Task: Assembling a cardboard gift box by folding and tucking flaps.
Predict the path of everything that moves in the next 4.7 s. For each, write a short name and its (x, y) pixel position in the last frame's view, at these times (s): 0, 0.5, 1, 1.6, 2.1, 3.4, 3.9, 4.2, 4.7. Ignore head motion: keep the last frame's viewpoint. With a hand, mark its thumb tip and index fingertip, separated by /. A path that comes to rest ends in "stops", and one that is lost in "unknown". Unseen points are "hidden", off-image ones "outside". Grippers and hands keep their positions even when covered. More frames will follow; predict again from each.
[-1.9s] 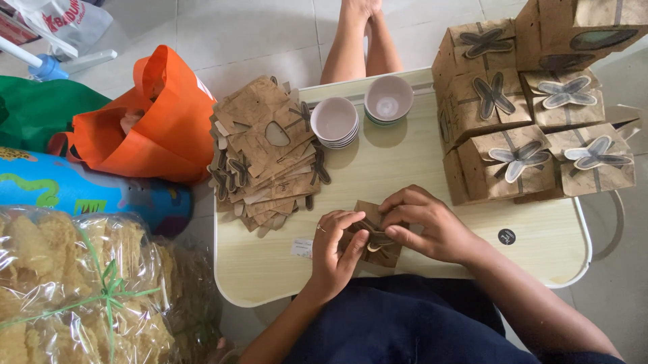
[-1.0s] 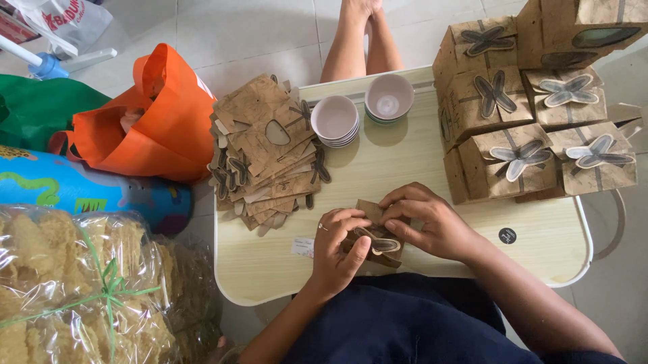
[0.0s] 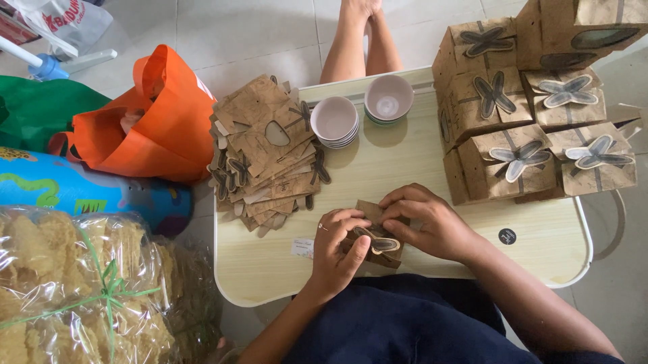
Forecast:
left hand: (367, 236)/(369, 224) (367, 236)/(368, 225) (367, 235)/(368, 224) (366, 237)/(370, 225) (367, 236)/(372, 225) (351, 226)/(356, 222) (356, 227)/(358, 220) (353, 225)/(355, 220) (358, 227)/(359, 223)
right hand: (384, 223)/(383, 222) (386, 223)/(383, 221) (384, 222)/(383, 220) (387, 224)/(384, 221) (388, 223)/(385, 222) (389, 249)/(378, 230) (385, 231)/(383, 226) stops

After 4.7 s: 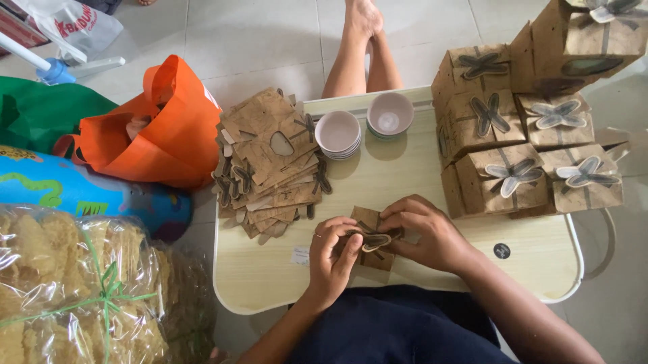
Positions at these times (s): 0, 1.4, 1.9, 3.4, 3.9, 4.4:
left hand: (358, 236)/(358, 233) (364, 246)/(358, 233) (358, 237)/(349, 239) (341, 230)/(336, 233) (352, 234)/(347, 232) (354, 233)/(349, 229)
right hand: (380, 241)/(381, 229) (389, 233)/(384, 223) (386, 232)/(381, 222) (385, 229)/(386, 226) (378, 241)/(377, 237) (376, 243)/(375, 237)

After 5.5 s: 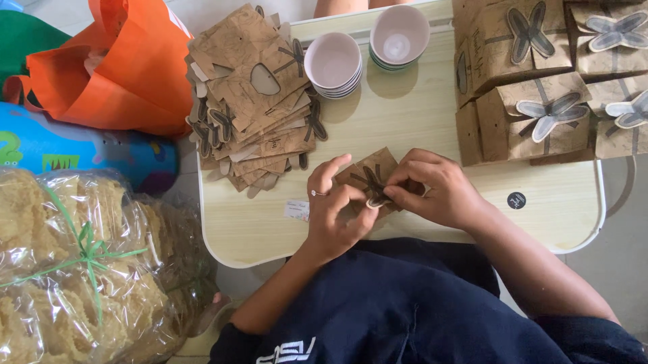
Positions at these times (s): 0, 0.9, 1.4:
left hand: (373, 204)/(362, 209) (367, 194)/(357, 198) (367, 198)/(360, 196)
right hand: (388, 190)/(390, 185) (387, 195)/(390, 195) (383, 190)/(398, 195)

